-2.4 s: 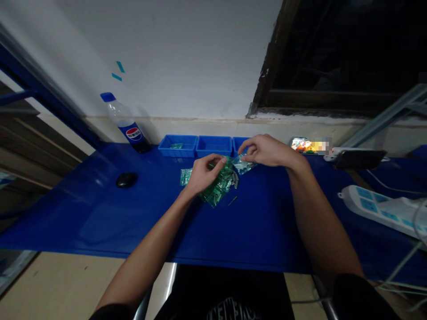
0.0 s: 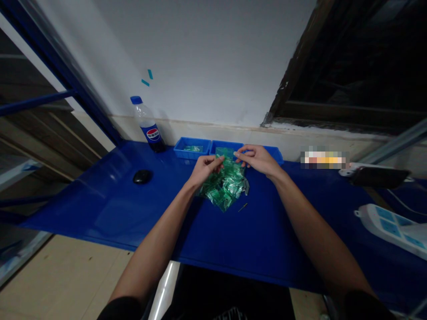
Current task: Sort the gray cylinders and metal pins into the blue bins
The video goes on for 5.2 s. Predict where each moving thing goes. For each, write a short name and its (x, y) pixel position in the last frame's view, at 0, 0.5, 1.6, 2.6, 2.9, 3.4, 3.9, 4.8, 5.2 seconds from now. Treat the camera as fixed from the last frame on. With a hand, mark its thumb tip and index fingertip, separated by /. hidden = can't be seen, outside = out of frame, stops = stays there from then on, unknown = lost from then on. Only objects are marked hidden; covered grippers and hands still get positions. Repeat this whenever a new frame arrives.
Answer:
small green plastic bag: (225, 156) (193, 149) (193, 149) hidden hidden hidden hidden hidden hidden
small green plastic bag: hidden (232, 170) (229, 158) (194, 148) (194, 148) hidden hidden hidden hidden
small green plastic bag: hidden hidden hidden (233, 169) (238, 165) (235, 159) (216, 150) (194, 148) (194, 148)
left hand: (226, 157)/(222, 169) (211, 148)/(212, 150) (229, 160)/(224, 174) (220, 152)/(222, 157) (221, 153)/(222, 157) (232, 164)/(228, 168) (218, 151)/(216, 160) (227, 159)/(227, 157) (233, 166)/(227, 178)
right hand: (234, 155)/(237, 158) (238, 170)/(245, 170) (234, 157)/(233, 146) (238, 169)/(242, 166) (242, 162)/(242, 158) (236, 153)/(241, 149) (237, 166)/(243, 167) (245, 159)/(244, 158) (237, 155)/(239, 154)

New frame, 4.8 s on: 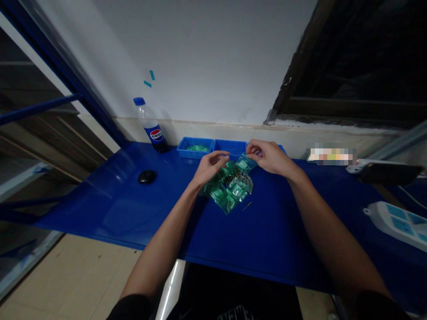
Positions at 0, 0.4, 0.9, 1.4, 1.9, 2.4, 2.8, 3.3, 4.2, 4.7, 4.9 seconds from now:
small green plastic bag: (246, 164) (239, 163) (196, 148) (196, 148) hidden hidden hidden hidden hidden hidden hidden
small green plastic bag: (238, 188) (238, 188) (240, 189) (238, 188) (243, 180) (240, 171) (212, 142) (200, 146) stops
thin metal pin: (248, 205) (248, 205) (248, 205) (248, 205) (248, 205) (248, 205) (248, 205) (245, 208) (244, 170) (261, 149) hidden
left hand: (231, 158)/(231, 155) (237, 165)/(231, 177) (215, 149)/(214, 145) (222, 154)/(222, 152) (224, 156)/(225, 154) (238, 170)/(228, 179) (217, 148)/(218, 153) (224, 153)/(224, 155) (238, 167)/(240, 168) (233, 196)/(239, 188) (222, 202)/(236, 193)
right hand: (249, 157)/(248, 156) (240, 154)/(242, 152) (240, 186)/(247, 177) (239, 189)/(245, 178) (244, 178)/(249, 169) (237, 164)/(245, 155) (244, 172)/(248, 169) (252, 208)/(249, 205) (243, 170)/(245, 167) (261, 149)/(261, 145) (257, 148)/(256, 146)

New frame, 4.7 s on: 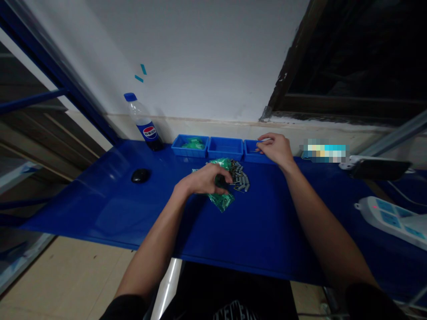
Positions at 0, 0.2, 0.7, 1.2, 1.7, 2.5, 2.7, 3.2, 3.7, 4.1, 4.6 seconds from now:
small green plastic bag: (222, 200) (224, 199) (229, 186) (230, 164) (194, 142) hidden hidden hidden hidden hidden hidden
small green plastic bag: hidden hidden hidden hidden (219, 167) (218, 163) (223, 162) (221, 155) (190, 143) (190, 143) hidden
small green plastic bag: hidden hidden hidden hidden hidden hidden hidden hidden (202, 183) (200, 180) (209, 167)
left hand: (229, 193)/(234, 186) (217, 200)/(231, 190) (226, 186)/(229, 182) (232, 163)/(223, 174) (210, 148)/(211, 146) (214, 152)/(214, 143) (221, 152)/(217, 143) (222, 154)/(217, 163) (213, 167)/(212, 159) (205, 179)/(209, 161) (213, 161)/(211, 155)
right hand: (256, 146)/(256, 142) (252, 145)/(252, 143) (239, 158)/(240, 157) (233, 161)/(234, 160) (234, 155)/(234, 157) (228, 164)/(227, 161) (226, 164)/(226, 162) (230, 149)/(236, 161) (232, 148)/(234, 159) stops

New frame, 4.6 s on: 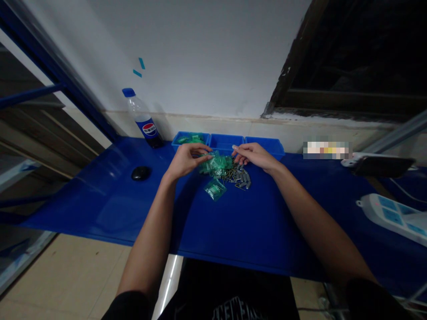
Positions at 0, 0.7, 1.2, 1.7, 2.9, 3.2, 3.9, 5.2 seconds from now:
small green plastic bag: (209, 164) (225, 158) (225, 154) (192, 139) hidden hidden hidden hidden
small green plastic bag: hidden hidden hidden (205, 173) (223, 155) (193, 140) (193, 140) hidden
small green plastic bag: hidden hidden hidden hidden hidden (216, 167) (216, 166) (189, 140)
left hand: (213, 159)/(212, 153) (227, 155)/(218, 156) (228, 156)/(223, 167) (209, 147)/(207, 149) (223, 157)/(217, 166) (201, 139)/(203, 145) (211, 170)/(209, 164) (189, 169)/(192, 160)
right hand: (231, 147)/(233, 158) (225, 166)/(227, 166) (229, 151)/(234, 162) (231, 147)/(235, 159) (227, 153)/(233, 162) (230, 149)/(232, 160) (229, 149)/(232, 159) (202, 143)/(195, 145)

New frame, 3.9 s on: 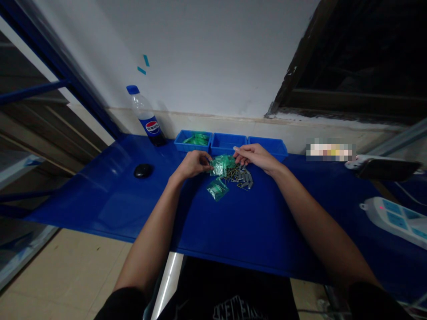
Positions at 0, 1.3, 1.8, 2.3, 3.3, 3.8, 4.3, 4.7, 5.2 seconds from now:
small green plastic bag: (219, 165) (192, 139) hidden hidden hidden hidden hidden hidden hidden
small green plastic bag: hidden (192, 160) (194, 142) (187, 140) (196, 138) hidden hidden hidden hidden
small green plastic bag: (218, 189) (218, 189) (218, 189) (218, 189) (222, 162) (223, 158) (200, 131) (194, 138) (194, 138)
left hand: (214, 169)/(211, 163) (192, 168)/(194, 159) (194, 143)/(192, 141) (193, 154)/(194, 157) (221, 161)/(216, 161) (219, 159)/(214, 158) (200, 153)/(199, 159) (216, 170)/(216, 157) (212, 157)/(214, 158)
right hand: (233, 149)/(235, 159) (204, 142)/(198, 144) (195, 147)/(196, 145) (193, 138)/(186, 138) (224, 160)/(224, 159) (225, 159)/(227, 157) (204, 132)/(199, 131) (196, 133)/(185, 130) (229, 142)/(226, 144)

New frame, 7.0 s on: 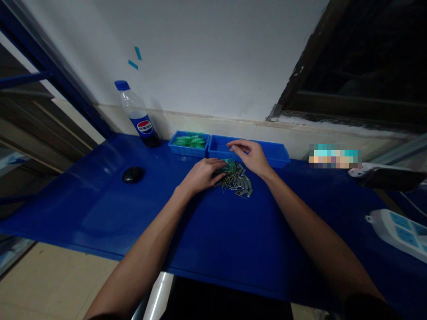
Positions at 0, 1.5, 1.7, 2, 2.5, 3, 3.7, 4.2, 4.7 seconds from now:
small green plastic bag: (230, 166) (190, 139) stops
small gray cylinder: hidden hidden hidden (208, 168) (224, 164) (232, 154) (229, 149) stops
small gray cylinder: hidden hidden hidden hidden hidden (201, 175) (203, 175) (226, 167) (225, 146)
left hand: (224, 174)/(229, 167) (203, 165)/(208, 164) (205, 167)/(213, 165) (201, 165)/(210, 166) (221, 165)/(225, 165) (231, 153)/(233, 154) (197, 175)/(206, 171) (224, 169)/(229, 169) (221, 153)/(225, 148)
right hand: (232, 147)/(227, 146) (214, 144)/(203, 140) (235, 152)/(229, 150) (255, 161)/(251, 161) (246, 168)/(242, 168) (244, 168)/(244, 169) (248, 166)/(245, 168) (252, 165)/(247, 167) (252, 165)/(247, 168)

